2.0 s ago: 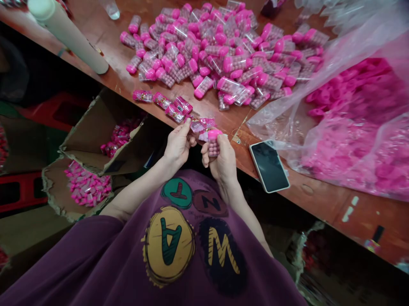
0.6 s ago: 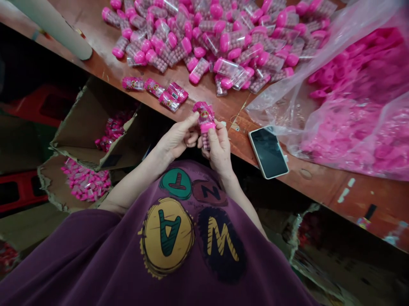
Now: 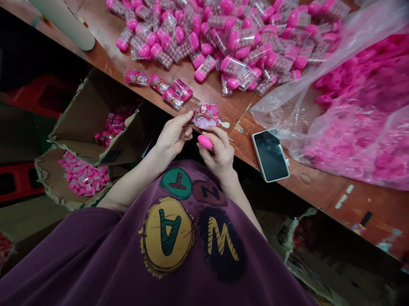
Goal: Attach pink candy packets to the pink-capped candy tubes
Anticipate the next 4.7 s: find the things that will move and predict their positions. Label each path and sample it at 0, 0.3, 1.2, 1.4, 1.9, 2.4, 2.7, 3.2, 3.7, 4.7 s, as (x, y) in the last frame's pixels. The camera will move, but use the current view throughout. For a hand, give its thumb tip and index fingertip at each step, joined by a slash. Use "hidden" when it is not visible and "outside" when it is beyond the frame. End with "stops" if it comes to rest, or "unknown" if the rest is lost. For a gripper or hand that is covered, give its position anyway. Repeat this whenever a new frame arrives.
pink-capped candy tube: (206, 143) (198, 145) (225, 144) (219, 140) (214, 139) (213, 142) (211, 140) (206, 140) (207, 137) hidden
pink printed candy packet: (202, 120) (203, 123) (202, 122) (204, 117) (210, 118) (208, 119) (207, 121) (205, 121) (205, 122) (196, 122)
left hand: (197, 107)/(190, 119) (199, 114)/(192, 124) (198, 107)/(193, 121) (199, 104)/(195, 119) (204, 108)/(204, 118) (219, 129)/(212, 138) (215, 131)/(211, 139) (216, 133)/(210, 141) (215, 131)/(207, 139) (204, 126)/(197, 139)
right hand: (199, 143)/(200, 135) (195, 145)/(194, 133) (217, 144)/(210, 142) (220, 139)/(214, 139) (217, 134)/(213, 125) (212, 137)/(213, 131) (205, 142)/(213, 127) (205, 139)/(211, 125) (201, 140)/(210, 125) unknown

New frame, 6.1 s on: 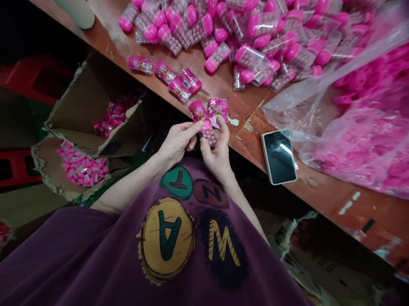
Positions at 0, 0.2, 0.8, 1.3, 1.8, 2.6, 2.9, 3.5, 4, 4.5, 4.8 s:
pink printed candy packet: (198, 112) (200, 112) (199, 114) (197, 119) (205, 121) (203, 112) (201, 115) (201, 118) (196, 119) stops
left hand: (209, 118)/(201, 134) (208, 117)/(203, 134) (211, 123)/(205, 134) (208, 121)/(205, 135) (220, 128)/(211, 136) (212, 115)/(201, 128) (210, 118)/(203, 130) (211, 121)/(204, 134) (208, 121)/(202, 132) stops

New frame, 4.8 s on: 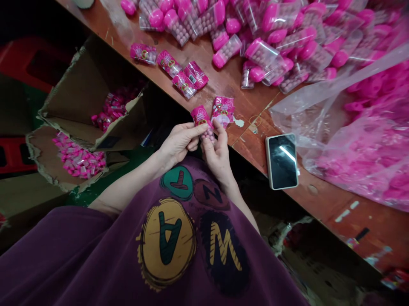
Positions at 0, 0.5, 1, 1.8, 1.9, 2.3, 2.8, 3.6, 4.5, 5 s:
pink-capped candy tube: (207, 133) (207, 135) (210, 137) (213, 141) (213, 140) (212, 135) (207, 135) stops
pink printed candy packet: (201, 116) (201, 118) (206, 119) (209, 122) (206, 123) (204, 116) (201, 116) (196, 122) (197, 120) (203, 131)
left hand: (211, 124)/(205, 133) (215, 122)/(205, 137) (211, 124)/(203, 130) (224, 129)/(213, 140) (221, 129)/(210, 141) (215, 123)/(206, 136) (212, 121)/(206, 135) (210, 124)/(208, 135) (207, 122)/(204, 132) (212, 132)/(203, 145)

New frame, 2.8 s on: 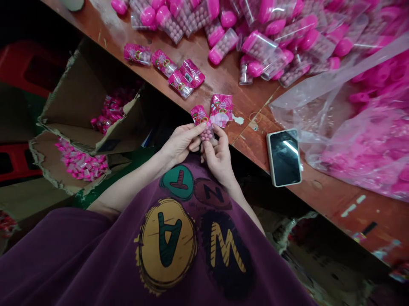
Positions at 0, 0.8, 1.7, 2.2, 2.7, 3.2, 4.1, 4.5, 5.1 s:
pink-capped candy tube: (206, 133) (205, 139) (202, 136) (204, 136) (109, 102) hidden hidden hidden hidden
pink printed candy packet: (199, 115) (194, 121) (195, 119) (202, 130) (109, 102) hidden hidden hidden hidden
candy tube in printed pink wrapper: (164, 63) (164, 63) (164, 63) (164, 63) (164, 63) (164, 63) (156, 52) hidden hidden
candy tube in printed pink wrapper: (180, 83) (180, 83) (180, 83) (180, 83) (180, 83) (180, 83) (180, 74) hidden hidden
candy tube in printed pink wrapper: (192, 73) (192, 73) (192, 73) (192, 73) (192, 73) (192, 73) (188, 64) hidden hidden
left hand: (210, 119)/(205, 134) (208, 123)/(207, 134) (205, 121)/(204, 131) (212, 131)/(203, 144) (121, 109)/(136, 111) (202, 108)/(203, 112) (189, 79)/(180, 58) (141, 34)/(142, 10) outside
right hand: (204, 141)/(212, 124) (201, 144)/(211, 128) (204, 142)/(210, 126) (206, 141)/(211, 127) (219, 126)/(221, 115) (224, 112)/(230, 99) (206, 99)/(201, 94) (192, 93)/(187, 88) (210, 102)/(206, 85)

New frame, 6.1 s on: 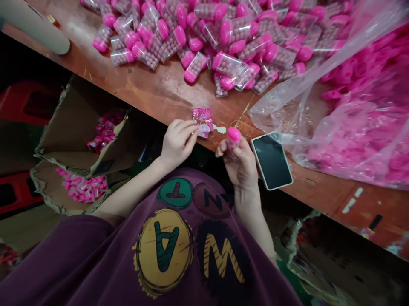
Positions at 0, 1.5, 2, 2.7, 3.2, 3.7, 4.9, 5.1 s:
pink-capped candy tube: (233, 140) (233, 130) (229, 131) (215, 142) (215, 142) (212, 143) (214, 144) (216, 146)
left hand: (200, 131)/(202, 126) (214, 122)/(206, 132) (213, 119)/(204, 133) (200, 109)/(196, 129) (199, 110)/(195, 128) (201, 111)/(196, 129) (217, 128)/(205, 145) (218, 132)/(208, 145)
right hand: (230, 144)/(222, 134) (214, 125)/(223, 118) (211, 126)/(220, 120) (217, 137)/(214, 123) (215, 144)/(219, 127) (201, 147)/(217, 133) (211, 148)/(216, 128) (206, 152)/(215, 129)

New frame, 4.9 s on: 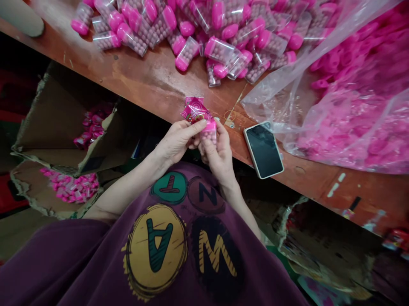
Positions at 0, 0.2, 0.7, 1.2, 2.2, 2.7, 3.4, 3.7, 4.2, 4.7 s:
pink-capped candy tube: (209, 133) (210, 135) (206, 135) (205, 132) (202, 131) (200, 132) (201, 134) (201, 134) (201, 136) (199, 139)
pink printed candy packet: (196, 113) (195, 113) (190, 115) (199, 113) (197, 111) (196, 114) (195, 113) (194, 114) (194, 117) (191, 124)
left hand: (211, 116)/(199, 135) (213, 120)/(203, 134) (209, 122)/(197, 135) (213, 124)/(207, 139) (207, 119)/(197, 136) (202, 120)/(196, 138) (203, 119)/(195, 136) (203, 122)/(196, 135) (203, 128)/(197, 143) (204, 128)/(198, 142)
right hand: (205, 137)/(210, 117) (200, 141)/(209, 117) (203, 141)/(208, 116) (204, 136)/(207, 127) (203, 136)/(206, 122) (197, 137)/(203, 121) (198, 137)/(201, 121) (198, 138)/(204, 121) (200, 141)/(200, 126) (196, 141)/(203, 124)

